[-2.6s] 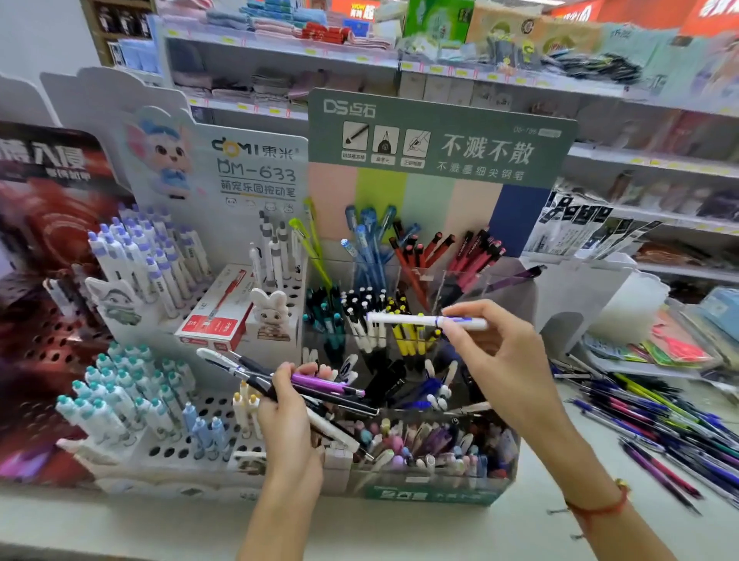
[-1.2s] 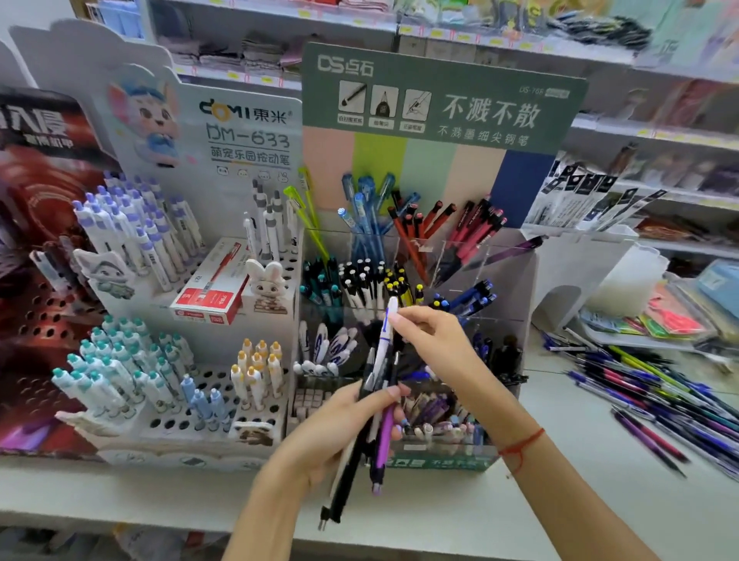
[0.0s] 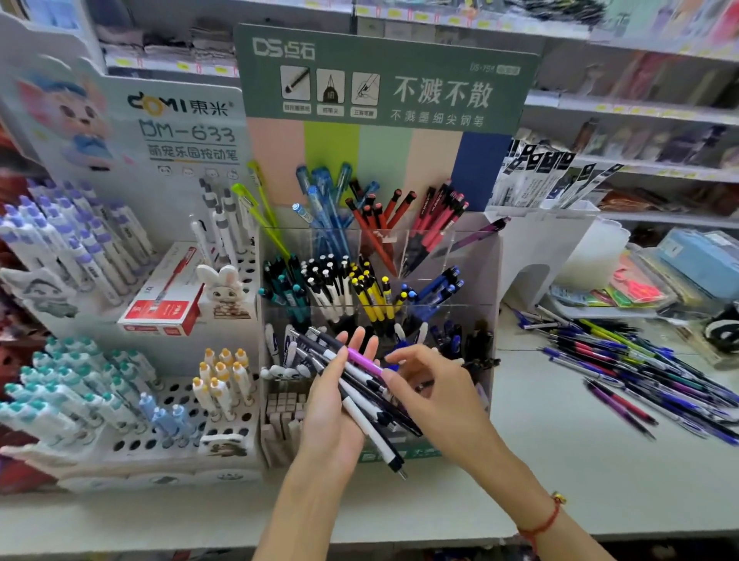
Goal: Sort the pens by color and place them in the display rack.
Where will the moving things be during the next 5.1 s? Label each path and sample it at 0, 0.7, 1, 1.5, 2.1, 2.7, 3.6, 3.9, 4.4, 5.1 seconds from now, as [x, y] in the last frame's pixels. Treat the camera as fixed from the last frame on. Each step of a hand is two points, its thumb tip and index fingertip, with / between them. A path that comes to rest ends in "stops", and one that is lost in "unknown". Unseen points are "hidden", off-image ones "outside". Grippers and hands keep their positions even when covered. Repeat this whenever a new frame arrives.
purple pen with black grip: [356, 357] [518, 219] [468, 235] [475, 234] hidden hidden hidden hidden hidden hidden
black pen: hidden hidden [390, 360] [367, 350] [470, 294] [366, 338] hidden hidden hidden hidden
bunch of black-and-white pens: [352, 396] [370, 362] [373, 364] [357, 355] [301, 378] [282, 401] [298, 372] [329, 358] [398, 272] [334, 270]
left hand: [349, 350]/[360, 332] [365, 315]/[376, 299] [371, 313]/[381, 295] [344, 311]/[348, 293] [293, 337]/[304, 323] [281, 357]/[289, 340] [263, 334]/[279, 323] [343, 336]/[372, 322] [291, 300]/[282, 285] [294, 304]/[295, 276]
right hand: [381, 370]/[381, 366] [560, 204]/[567, 192] [488, 206]/[486, 196] [395, 361]/[395, 371] [471, 295]/[473, 278] [378, 337]/[388, 310] [348, 377]/[341, 360] [357, 336]/[351, 345] [423, 244]/[407, 254] [318, 267]/[333, 271]

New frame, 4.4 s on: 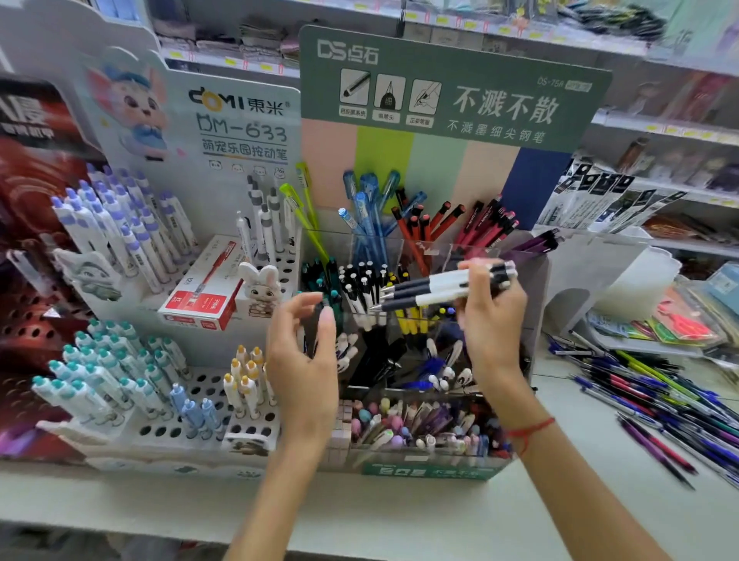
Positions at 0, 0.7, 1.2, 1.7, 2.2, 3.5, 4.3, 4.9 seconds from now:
bunch of black-and-white pens: [445, 288] [374, 278] [357, 290] hidden hidden hidden hidden hidden
blue pen with black grip: hidden hidden hidden hidden hidden [578, 344] [530, 359] [626, 411]
purple pen with black grip: [656, 451] [656, 451] [656, 451] [656, 451] [656, 451] [656, 451] [626, 422] [643, 436]
white pen with blue markings: hidden hidden hidden hidden hidden [635, 394] [635, 394] [644, 425]
left hand: [332, 307]/[325, 290] [330, 308]/[334, 280] [333, 314]/[333, 283] [343, 301]/[335, 271] [358, 287]/[353, 264] [622, 397]/[627, 387] [533, 370]/[524, 370] [626, 430]/[613, 396]
right hand: [473, 261]/[456, 270] [358, 274]/[372, 279] [368, 288]/[368, 246] [378, 304]/[360, 268] [375, 298]/[379, 274] [705, 472]/[688, 453] [628, 426]/[622, 403] [664, 451]/[676, 432]

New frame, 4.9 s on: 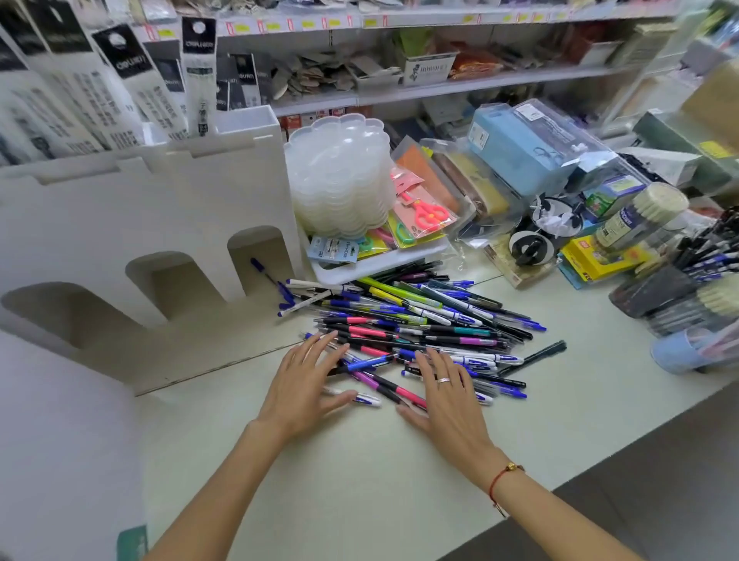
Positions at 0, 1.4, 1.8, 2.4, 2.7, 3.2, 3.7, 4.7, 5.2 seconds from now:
blue pen with black grip: [358, 365] [351, 387] [300, 362] [240, 427] [61, 549] hidden hidden hidden hidden
purple pen with black grip: [379, 387] [369, 375] hidden hidden hidden outside hidden hidden hidden
pink pen with black grip: [402, 393] hidden hidden [312, 428] [165, 557] hidden hidden outside hidden
pink pen with black grip: hidden [366, 361] [328, 354] [120, 444] outside outside hidden hidden hidden
white pen with blue markings: [352, 397] hidden [292, 433] [204, 531] outside hidden hidden hidden hidden
translucent blue pen: hidden hidden [397, 310] [311, 428] [197, 558] outside outside hidden hidden
left hand: [356, 392]/[349, 347] [327, 381]/[327, 371] [327, 379]/[331, 389] [286, 429]/[285, 440] [166, 525]/outside outside unknown
right hand: [401, 397]/[422, 357] [421, 376]/[408, 360] [387, 310]/[386, 325] [264, 347]/[284, 392] [101, 432]/[164, 471] outside outside outside unknown

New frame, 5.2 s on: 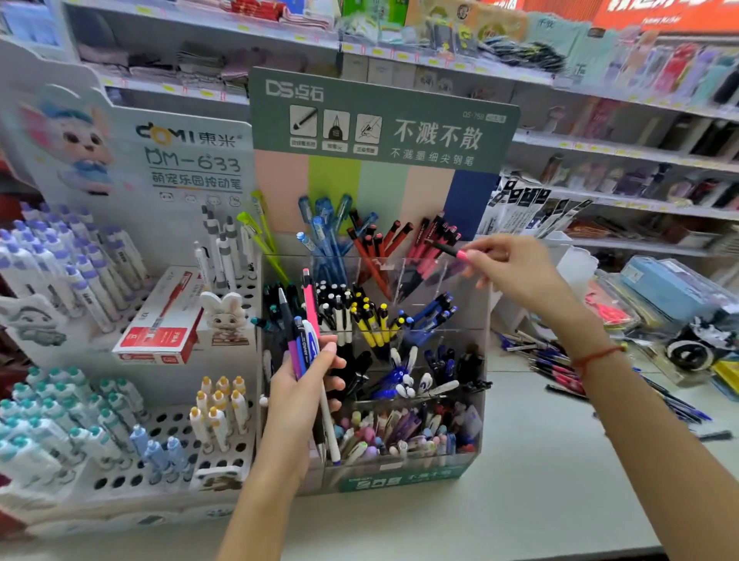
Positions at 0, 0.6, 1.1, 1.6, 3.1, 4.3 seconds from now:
blue pen with black grip: hidden hidden hidden hidden [326, 422] [284, 433]
purple pen with black grip: [292, 347] [318, 340] [349, 337] [341, 335] [339, 382] [295, 396]
pink pen with black grip: [456, 252] [426, 255] hidden hidden hidden hidden
pink pen with black grip: [311, 308] [344, 300] [403, 298] [424, 266] hidden hidden
white pen with blue markings: [322, 387] [335, 386] [361, 385] [357, 389] [427, 377] hidden
blue ballpoint pen: hidden hidden hidden [347, 400] [348, 423] [387, 384]
left hand: [332, 342]/[336, 335] [357, 338]/[367, 332] [390, 342]/[390, 352] [373, 333]/[374, 343] [356, 385]/[378, 373] [299, 377]/[323, 385]
right hand: [466, 251]/[456, 253] [423, 225]/[439, 205] [418, 268]/[416, 251] [439, 223]/[445, 206] [431, 365]/[435, 361] [381, 368]/[387, 361]

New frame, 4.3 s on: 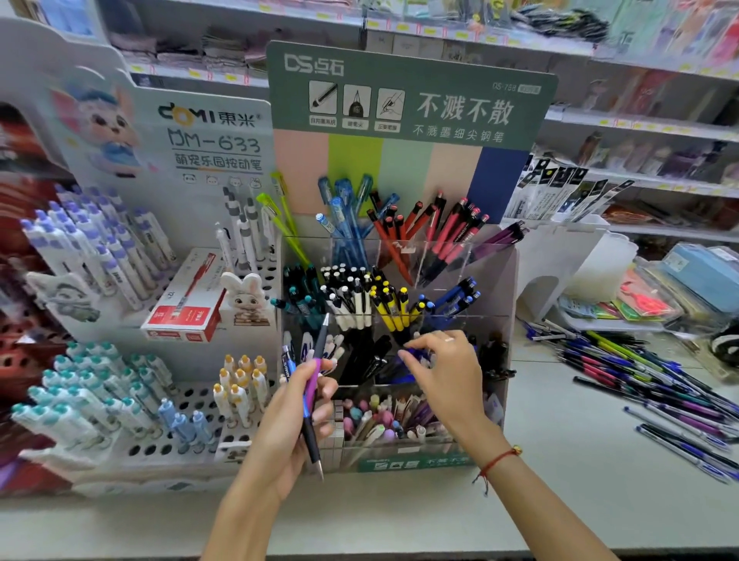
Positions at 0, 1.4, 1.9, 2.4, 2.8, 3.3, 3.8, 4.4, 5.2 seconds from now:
blue pen with black grip: [303, 411] [357, 348] [414, 334] [495, 331] [446, 305] hidden hidden hidden hidden
purple pen with black grip: [314, 376] [493, 242] hidden hidden hidden hidden hidden hidden hidden
bunch of pink and black pens: hidden hidden hidden hidden hidden hidden [630, 358] [602, 373] [590, 373]
bunch of black and blue pens: [691, 449] [691, 449] [691, 449] [691, 449] [691, 449] [691, 449] [691, 449] [689, 449] [719, 439]
white pen with blue markings: hidden hidden hidden hidden hidden [667, 421] [667, 421] [667, 421] [659, 380]
white pen with blue markings: hidden hidden hidden hidden hidden [680, 450] [680, 450] [656, 446] [697, 440]
left hand: [318, 357]/[341, 366] [329, 305]/[380, 322] [403, 336]/[410, 337] [378, 395]/[386, 354] [377, 386]/[382, 343] [453, 364]/[464, 334] [594, 405]/[607, 390] [599, 401]/[597, 372] [582, 375]/[572, 379]
right hand: [401, 352]/[407, 345] [509, 209]/[515, 220] [407, 345]/[403, 342] [529, 334]/[528, 324] [452, 297]/[454, 292] [521, 352]/[520, 324] [705, 464]/[709, 444] [671, 461]/[669, 435] [675, 403]/[669, 410]

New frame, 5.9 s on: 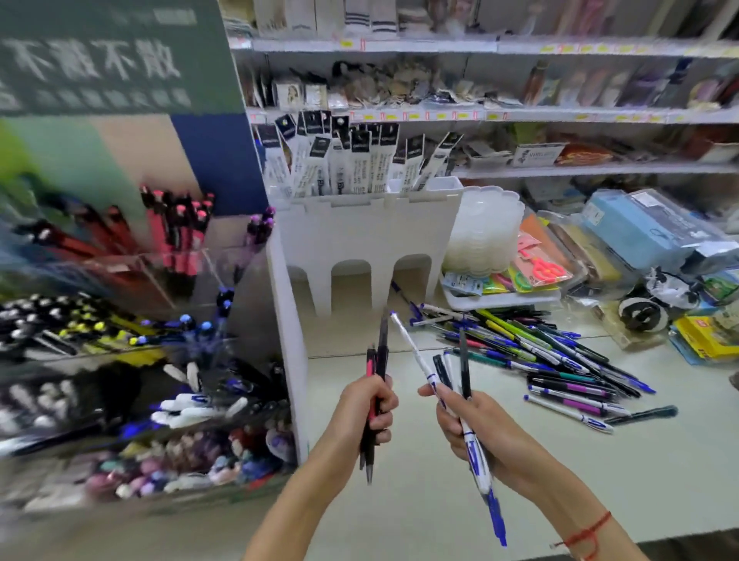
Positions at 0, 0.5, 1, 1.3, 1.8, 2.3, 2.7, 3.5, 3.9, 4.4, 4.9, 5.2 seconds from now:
bunch of pink and black pens: [373, 399] [168, 439] [69, 465] [78, 453] [29, 436] outside [18, 474] [35, 478] outside outside outside outside
bunch of black and blue pens: [473, 434] [294, 519] [204, 525] [164, 531] [232, 529] [168, 506] [133, 535] [212, 452] [222, 442] [251, 393] [228, 344] [207, 367]
white pen with blue markings: [418, 353] [216, 432] [112, 478] [104, 484] [69, 451] [62, 470] [82, 485] [139, 444] [171, 457] [190, 455] [191, 396] [168, 405]
white pen with blue markings: [464, 426] [299, 498] [207, 494] [178, 508] [170, 447] [142, 428] [130, 466] [198, 412] [190, 407] hidden hidden hidden
left hand: [396, 394]/[385, 387] [208, 393]/[229, 437] [138, 411]/[123, 461] [132, 426]/[153, 448] [77, 397]/[99, 437] [38, 413]/[80, 423] [68, 426]/[106, 419] [68, 429]/[105, 426] [22, 431]/[51, 429] [27, 429]/[59, 429] [32, 427]/[68, 422] [38, 430]/[72, 424]
right hand: [434, 382]/[413, 396] [240, 462]/[243, 488] [136, 486]/[163, 523] [110, 493]/[133, 534] [149, 522]/[185, 515] [123, 438]/[125, 442] [66, 499]/[82, 486] [157, 442]/[198, 423] [186, 445]/[191, 415] [186, 400]/[209, 384] [184, 364]/[211, 372] [165, 395]/[174, 397]

